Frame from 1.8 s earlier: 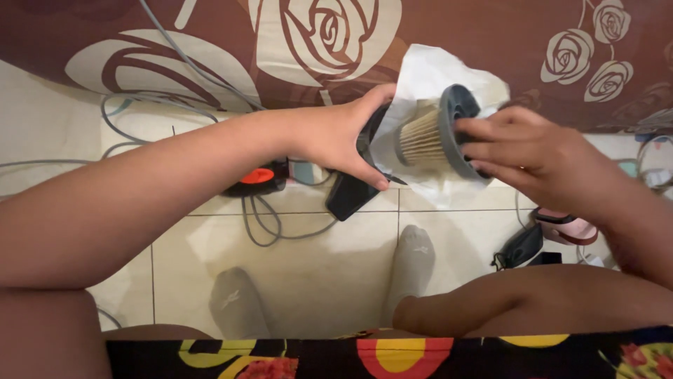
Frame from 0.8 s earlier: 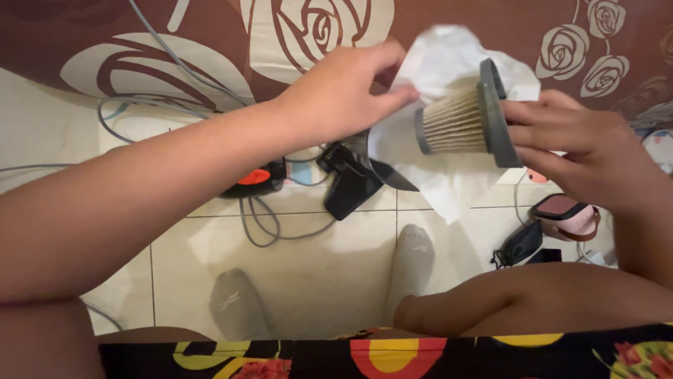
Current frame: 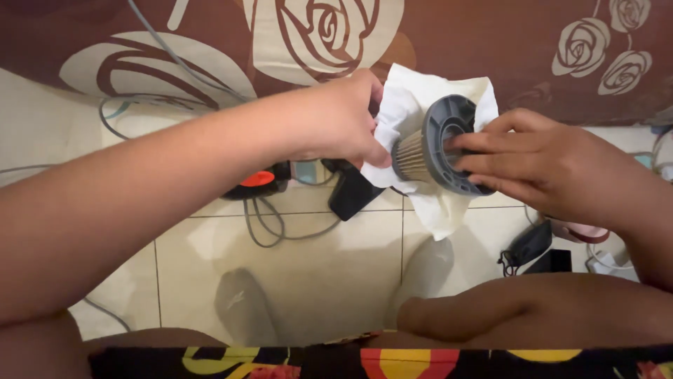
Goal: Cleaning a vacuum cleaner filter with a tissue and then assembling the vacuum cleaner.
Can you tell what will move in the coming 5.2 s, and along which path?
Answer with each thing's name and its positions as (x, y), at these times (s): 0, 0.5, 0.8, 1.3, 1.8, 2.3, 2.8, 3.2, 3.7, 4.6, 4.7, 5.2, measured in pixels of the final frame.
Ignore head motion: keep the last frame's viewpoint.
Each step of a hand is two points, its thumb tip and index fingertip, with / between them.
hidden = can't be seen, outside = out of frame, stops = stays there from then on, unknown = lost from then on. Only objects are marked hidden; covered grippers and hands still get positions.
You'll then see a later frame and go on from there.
gray pleated vacuum filter: (444, 147) (445, 141) (448, 144) (430, 158) (443, 166) (477, 147) (454, 150) (435, 153) (440, 151) (448, 119) (465, 100) (516, 80)
white tissue: (426, 121) (410, 138) (407, 133) (417, 110) (417, 118) (444, 97) (455, 112) (419, 101) (410, 119) (419, 117) (423, 164) (417, 165)
left hand: (388, 163)/(380, 108) (375, 161)/(383, 114) (380, 162)/(383, 116) (390, 169)/(398, 110) (413, 132)/(398, 126) (461, 108)/(449, 88) (489, 121)/(481, 103) (393, 153)/(419, 105) (400, 162)/(408, 124) (448, 176)/(421, 75) (469, 166)/(445, 67) (545, 141)/(500, 100)
right hand: (477, 186)/(460, 165) (476, 177)/(464, 157) (475, 179)/(464, 162) (437, 190)/(433, 174) (468, 201)/(457, 185) (520, 184)/(512, 168) unknown

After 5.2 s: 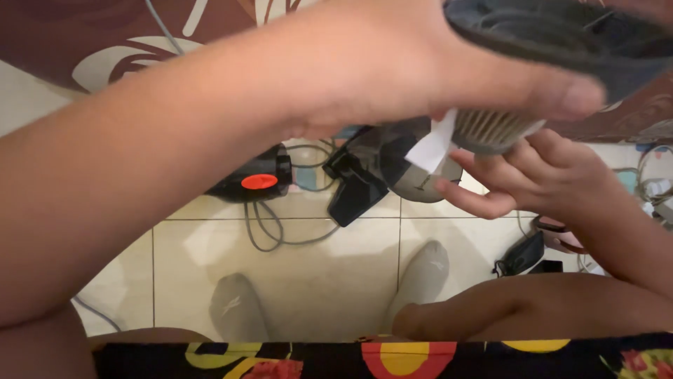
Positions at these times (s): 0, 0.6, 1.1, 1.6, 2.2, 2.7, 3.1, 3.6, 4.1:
gray pleated vacuum filter: (536, 63) (489, 39) (469, 117) (458, 124) (457, 128) (445, 138) (441, 141) (438, 148) (432, 151)
white tissue: (433, 147) (446, 131) (454, 161) (461, 173) (466, 123) (424, 88) (426, 91) (434, 96) (427, 98)
left hand: (567, 118)/(516, 86) (502, 108)/(464, 69) (455, 176)/(449, 65) (443, 185)/(424, 82) (436, 186)/(444, 80) (408, 170)/(421, 90) (376, 138)/(384, 127) (391, 139)/(387, 142) (386, 159)/(404, 160)
right hand: (485, 150)/(441, 179) (485, 166)/(466, 158) (478, 169)/(477, 177) (500, 162)/(495, 164) (482, 182)/(483, 182) (476, 181)/(453, 177) (473, 182)/(442, 181) (464, 190)/(435, 185) (459, 196)/(432, 191)

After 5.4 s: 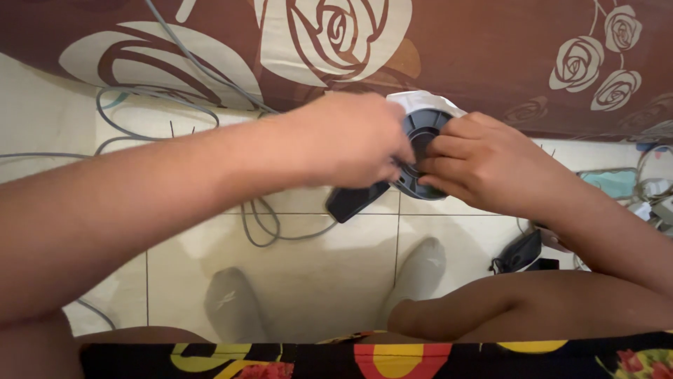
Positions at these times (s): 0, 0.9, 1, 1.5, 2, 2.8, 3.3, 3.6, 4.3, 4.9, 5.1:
gray pleated vacuum filter: (426, 154) (418, 150) (419, 150) (442, 144) (474, 135) (441, 152) (444, 151) (441, 148) (447, 152) (443, 161) (437, 158)
white tissue: (423, 102) (423, 102) (423, 102) (423, 102) (419, 148) (431, 108) (431, 107) (431, 106) (437, 100) (430, 117) (435, 112)
vacuum dust cup with black nozzle: (366, 196) (369, 169) (369, 170) (377, 197) stops
left hand: (391, 178)/(404, 164) (383, 191)/(410, 91) (385, 193)/(413, 90) (384, 195)/(408, 67) (391, 159)/(373, 153) (414, 176)/(382, 193) (408, 188)/(381, 198) (411, 183)/(388, 188) (417, 195)/(384, 205) (413, 190)/(386, 196) (408, 189)/(380, 191)
right hand: (429, 186)/(433, 174) (427, 188)/(420, 167) (427, 186)/(421, 168) (459, 183)/(456, 164) (488, 171)/(486, 152) (438, 184)/(437, 168) (430, 179)/(432, 166) (430, 177)/(435, 166) (431, 170)/(446, 160) (428, 175)/(450, 173) (504, 138)/(531, 147)

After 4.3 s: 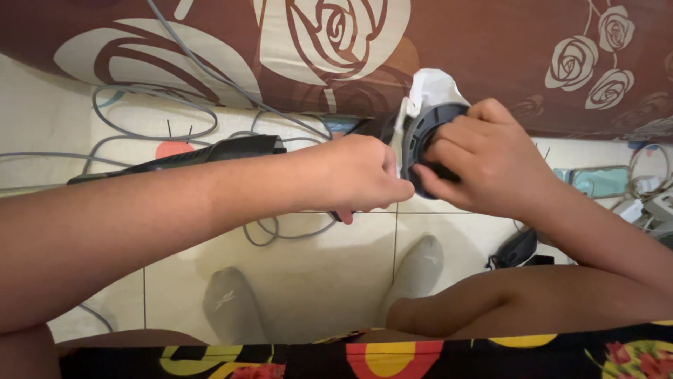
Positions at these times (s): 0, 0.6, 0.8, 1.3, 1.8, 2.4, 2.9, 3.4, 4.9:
gray pleated vacuum filter: (437, 149) (434, 158) (428, 155) (426, 156) (425, 164) (485, 152) (538, 138) (587, 112) (476, 172)
white tissue: (426, 97) (420, 114) (425, 109) (424, 110) (428, 119) (450, 117) (486, 101) (437, 125) (432, 152)
left hand: (409, 193)/(376, 204) (405, 189)/(378, 196) (399, 188)/(372, 190) (407, 182)/(359, 186) (396, 166)/(409, 129) (436, 170)/(409, 114) (452, 169)/(463, 161) (441, 62)/(478, 118) (468, 108)/(513, 116)
right hand: (423, 168)/(437, 157) (419, 173)/(442, 170) (494, 134)/(521, 142) (440, 151)/(454, 113) (433, 163)/(428, 150) (505, 146)/(502, 124) (555, 126)/(539, 94) (567, 121)/(562, 64) (479, 163)/(448, 127)

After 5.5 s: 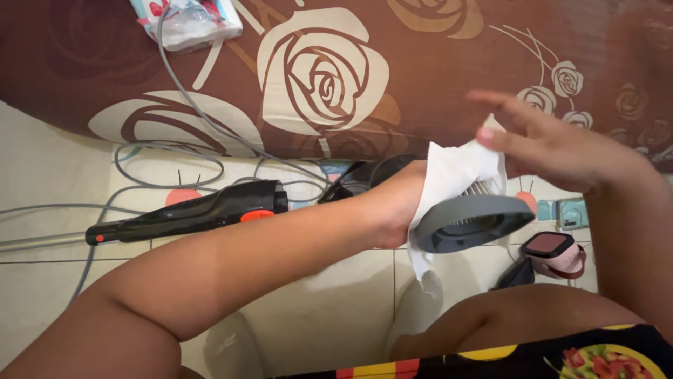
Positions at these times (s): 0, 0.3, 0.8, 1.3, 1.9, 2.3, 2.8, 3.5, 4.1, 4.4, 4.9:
gray pleated vacuum filter: (470, 213) (463, 211) (451, 223) (440, 206) (430, 215) (446, 197) (444, 186) (453, 166) (459, 176) (459, 185) (455, 188)
white tissue: (452, 177) (459, 169) (459, 192) (458, 147) (463, 167) (452, 170) (449, 160) (454, 132) (458, 144) (456, 160) (439, 156)
left hand: (473, 158)/(496, 175) (465, 162)/(482, 181) (479, 189)/(467, 184) (459, 142)/(475, 164) (483, 162)/(481, 161) (444, 94)/(486, 138) (458, 118)/(465, 131) (473, 108)/(453, 101) (474, 125)/(496, 133) (463, 135)/(489, 146) (426, 140)/(456, 160)
right hand: (486, 127)/(484, 94) (522, 135)/(511, 110) (472, 204)/(465, 191) (493, 213)/(475, 188) (526, 118)/(514, 103) (515, 164)/(494, 152) (645, 111)/(645, 79) (486, 150)/(489, 114) (503, 159)/(525, 94) (494, 177)/(467, 133) (464, 176)/(455, 143)

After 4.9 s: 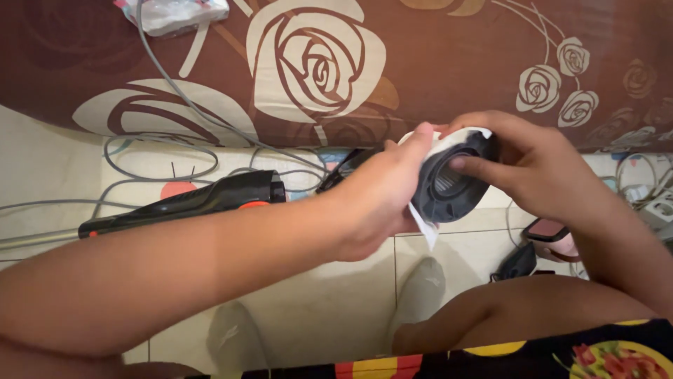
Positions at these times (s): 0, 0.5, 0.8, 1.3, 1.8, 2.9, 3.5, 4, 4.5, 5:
gray pleated vacuum filter: (453, 175) (454, 116) (469, 97) (436, 154) (423, 165) (404, 161) (406, 166) (400, 170) (408, 168) (401, 166)
white tissue: (436, 142) (422, 148) (441, 141) (424, 195) (403, 179) (379, 166) (379, 164) (381, 142) (390, 140) (381, 142)
vacuum dust cup with black nozzle: (352, 166) (352, 166) (352, 166) (352, 166) (352, 166) (352, 166) (347, 186) (356, 183) stops
left hand: (422, 125)/(454, 145) (428, 103)/(399, 132) (442, 69)/(433, 116) (426, 173)/(390, 158) (399, 192)/(383, 183) (355, 117)/(343, 119) (350, 185)/(375, 112) (373, 209)/(391, 129) stops
right hand: (462, 162)/(453, 128) (455, 116)/(440, 85) (474, 90)/(477, 85) (436, 147)/(412, 116) (423, 149)/(380, 128) (407, 151)/(398, 120) (407, 152)/(393, 121) (414, 164)/(363, 163) (415, 164)/(427, 126) (402, 151)/(401, 123)

